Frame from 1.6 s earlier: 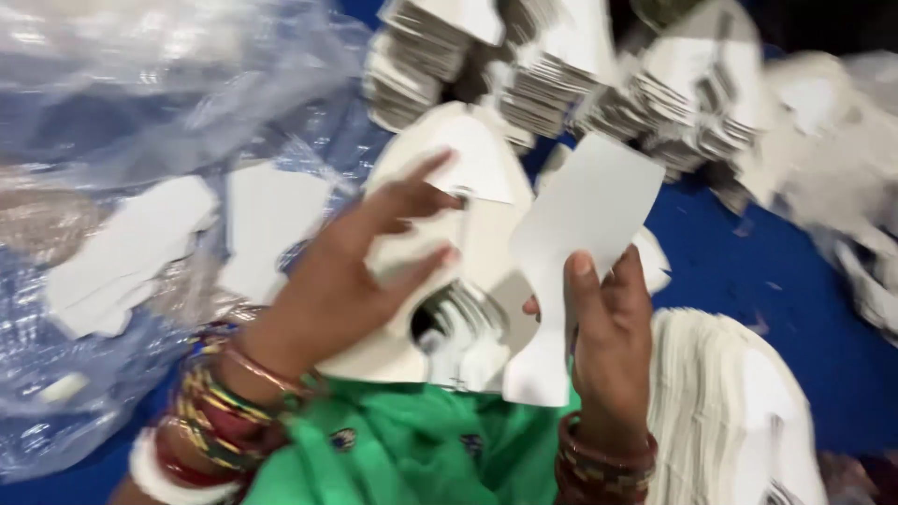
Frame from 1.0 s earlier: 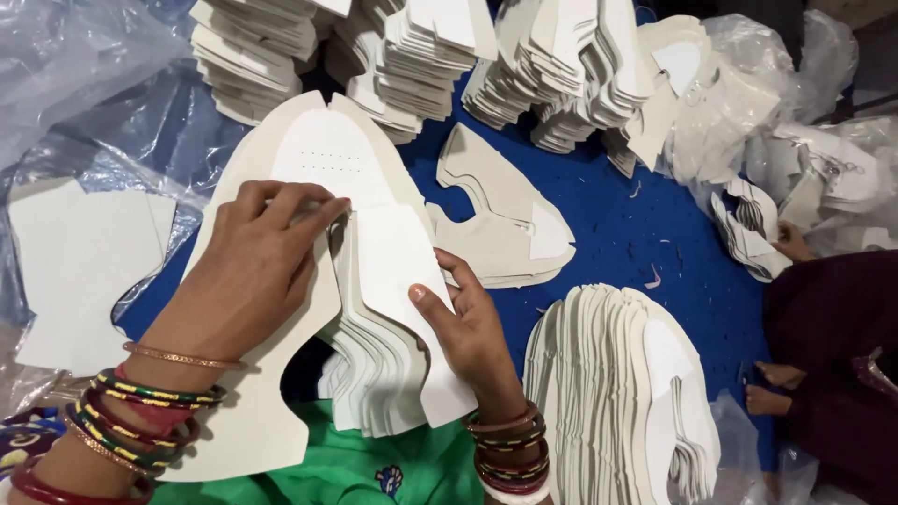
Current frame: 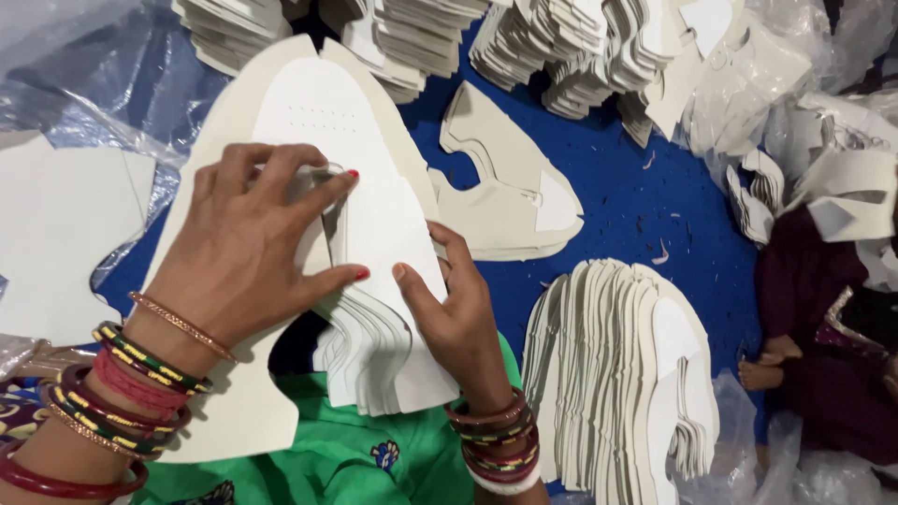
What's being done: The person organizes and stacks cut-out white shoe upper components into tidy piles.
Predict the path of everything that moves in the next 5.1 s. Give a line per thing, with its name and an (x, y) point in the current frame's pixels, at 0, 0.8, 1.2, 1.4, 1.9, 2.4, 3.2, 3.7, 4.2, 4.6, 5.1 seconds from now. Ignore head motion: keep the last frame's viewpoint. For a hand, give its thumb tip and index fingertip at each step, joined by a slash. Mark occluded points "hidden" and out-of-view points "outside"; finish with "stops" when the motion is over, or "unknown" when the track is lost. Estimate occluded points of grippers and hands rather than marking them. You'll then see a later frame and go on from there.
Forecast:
white side panel cut-out: (386, 267) (375, 266) (377, 271) (379, 277) (410, 251) stops
white side panel cut-out: outside outside outside outside outside outside outside outside hidden outside (248, 281)
left hand: (355, 262)/(347, 179) (341, 270)/(346, 180) (339, 276)/(330, 182) (346, 267)/(339, 174) (47, 140)/(33, 63) outside outside outside outside outside (228, 282)/(204, 213)
right hand: (397, 271)/(415, 224) (415, 378)/(411, 340) (404, 374)/(429, 356) (398, 357)/(460, 279) (344, 252)/(371, 167) outside outside outside outside (295, 465)/(285, 415) (356, 190)/(363, 127)

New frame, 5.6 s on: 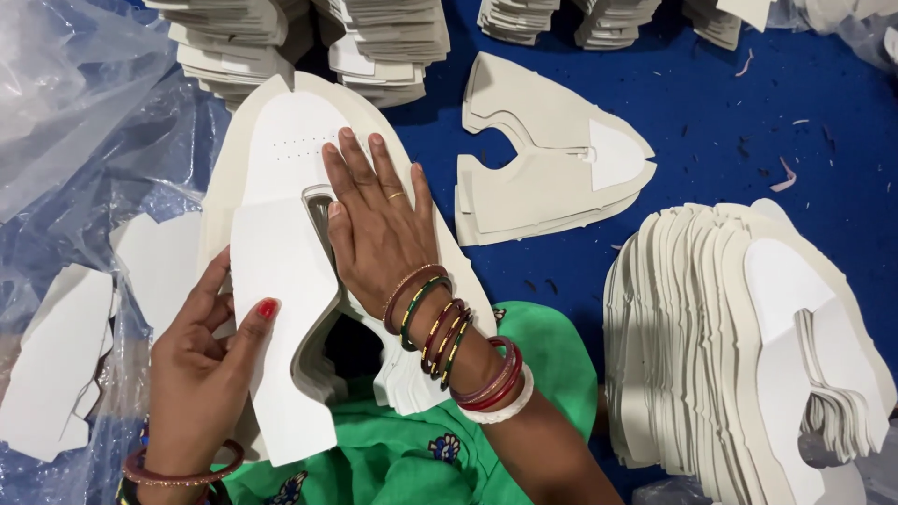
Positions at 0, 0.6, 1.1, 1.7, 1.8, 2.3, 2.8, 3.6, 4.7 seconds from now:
white side panel cut-out: (281, 309) (285, 303) (277, 303) (267, 308) (267, 311) (275, 321) (275, 341) stops
beige shoe upper with white toe cap: (554, 151) (554, 151) (554, 151) (554, 151) (554, 151) (554, 151) (554, 151) (554, 151) (658, 199)
left hand: (270, 308)/(230, 252) (272, 305)/(235, 245) (268, 311)/(232, 248) (283, 420)/(253, 339) (277, 431)/(271, 367) (288, 429)/(275, 384) (305, 420)/(222, 395) (297, 437)/(239, 378) (173, 375)/(42, 289)
right hand: (341, 212)/(332, 146) (340, 207)/(333, 143) (334, 206)/(314, 139) (301, 259)/(261, 198) (301, 259)/(261, 198) (302, 256)/(262, 200) (292, 261)/(247, 201) (421, 138)/(415, 101) (716, 211)/(824, 160)

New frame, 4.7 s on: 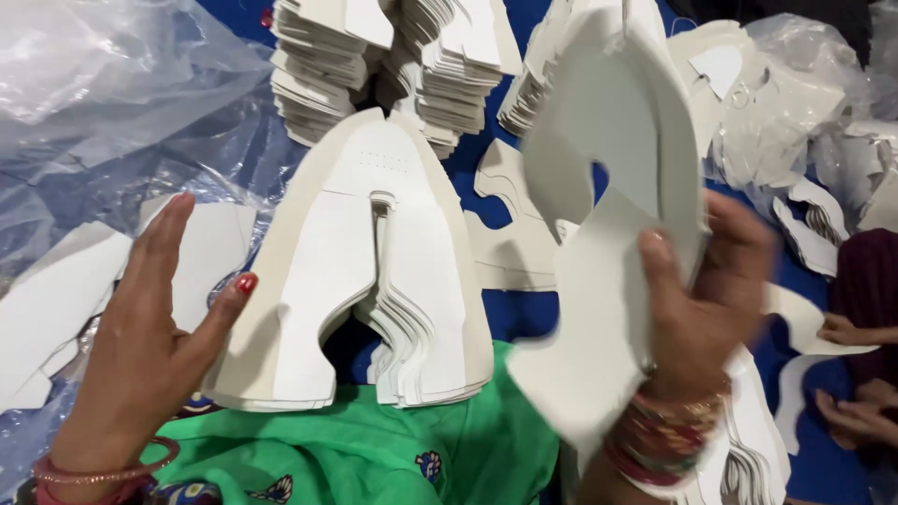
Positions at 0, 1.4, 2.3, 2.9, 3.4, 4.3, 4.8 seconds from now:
beige shoe upper with white toe cap: (617, 231) (384, 225) stops
white side panel cut-out: (53, 309) (53, 309) outside (64, 358) outside (324, 252) (339, 253)
left hand: (250, 287)/(182, 194) (17, 390)/outside (55, 390)/outside outside (65, 343)/outside (315, 258)/(293, 213) (333, 266)/(305, 215)
right hand: (651, 237)/(704, 212) outside (7, 249)/(10, 239) (39, 288)/(39, 276) outside (395, 211)/(405, 164) (399, 213)/(410, 166)

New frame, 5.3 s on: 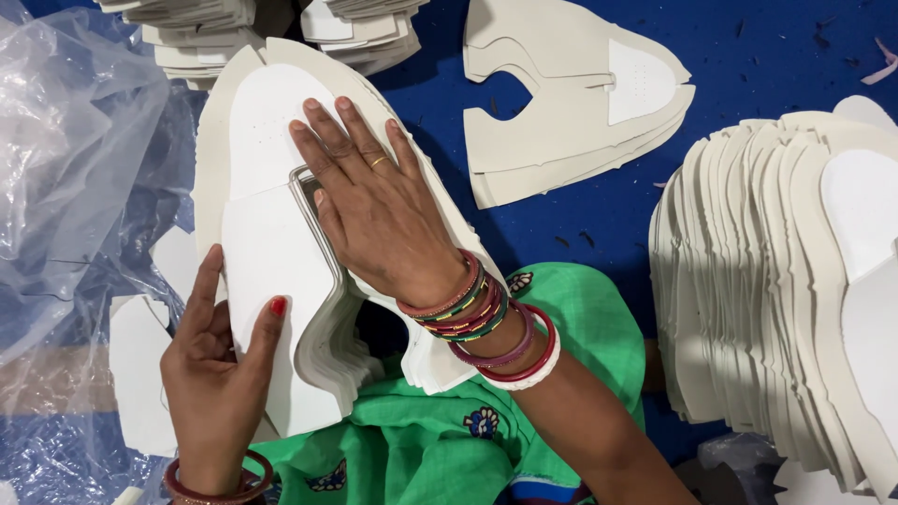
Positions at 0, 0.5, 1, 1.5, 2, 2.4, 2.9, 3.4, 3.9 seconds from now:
white side panel cut-out: (278, 288) (264, 299) (253, 304) (248, 321) (237, 329) (47, 478) stops
white side panel cut-out: (175, 260) (175, 260) (175, 260) (175, 260) (175, 260) (175, 260) (175, 260) (175, 260) (181, 294)
left hand: (279, 308)/(216, 250) (274, 305)/(209, 249) (273, 355)/(196, 286) (258, 417)/(257, 381) (259, 416)/(256, 392) (273, 415)/(241, 400) (350, 366)/(218, 303) (193, 448)/(166, 434) (244, 347)/(209, 351)
right hand: (324, 196)/(299, 123) (320, 201)/(279, 129) (281, 236)/(239, 178) (278, 234)/(240, 178) (274, 232)/(235, 180) (270, 234)/(226, 181) (179, 285)/(110, 215) (187, 286)/(133, 195) (92, 343)/(108, 294)

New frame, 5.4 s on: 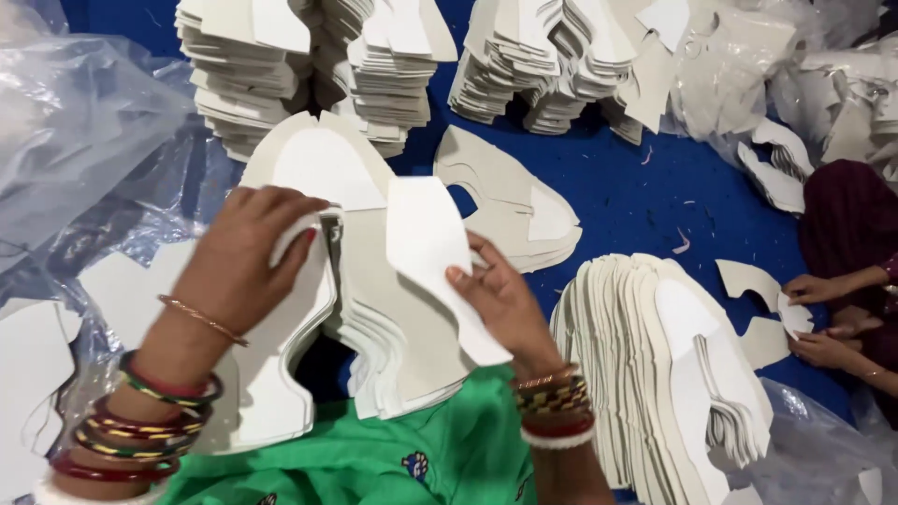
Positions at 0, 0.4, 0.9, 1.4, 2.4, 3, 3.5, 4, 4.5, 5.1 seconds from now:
white side panel cut-out: (432, 260) (416, 272) (402, 271) (401, 275) (399, 276) (394, 281) (398, 284) (431, 276) stops
beige shoe upper with white toe cap: (502, 203) (502, 203) (502, 203) (502, 203) (502, 203) (502, 203) (502, 203) (502, 203) (502, 203) (486, 211)
left hand: (305, 234)/(317, 199) (320, 233)/(342, 196) (316, 239)/(348, 200) (330, 241)/(357, 207) (372, 274)/(360, 206) (360, 271)/(350, 209) (365, 273)/(356, 208) (370, 277)/(370, 217) (364, 280)/(357, 215) (488, 351)/(451, 245)
right hand: (447, 273)/(448, 244) (430, 286)/(432, 238) (422, 285)/(428, 234) (414, 285)/(422, 232) (403, 297)/(426, 222) (443, 356)/(425, 327) (438, 361)/(426, 335) (390, 352)/(431, 267) (480, 345)/(486, 313) (515, 233)/(557, 245)

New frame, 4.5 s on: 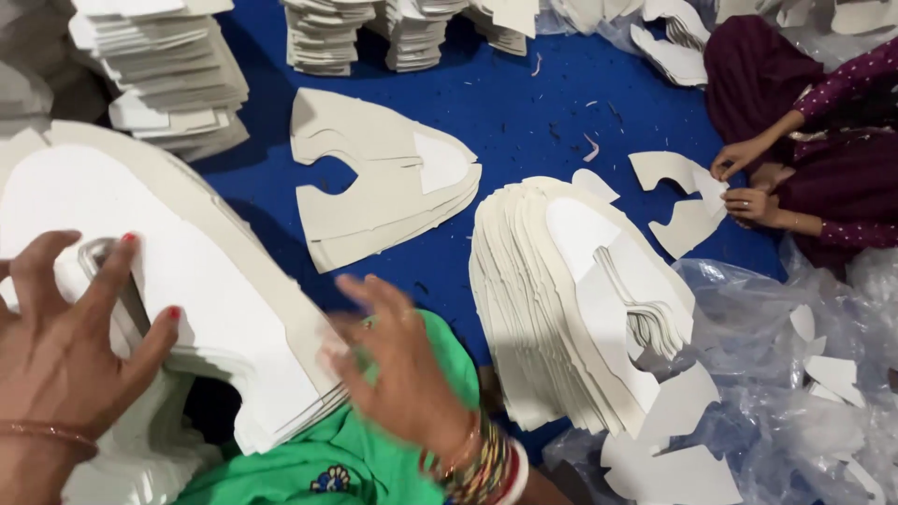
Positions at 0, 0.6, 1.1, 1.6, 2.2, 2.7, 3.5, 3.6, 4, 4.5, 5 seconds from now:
beige shoe upper with white toe cap: (382, 171) (362, 168) (405, 69) (116, 316) (91, 335) stops
left hand: (170, 317)/(122, 247) (331, 354)/(239, 249) (69, 386)/outside outside (61, 454)/outside outside outside outside outside outside outside
right hand: (325, 347)/(332, 305) (401, 183)/(449, 181) (480, 120)/(520, 96) (113, 180)/(78, 113) outside outside outside outside outside outside outside

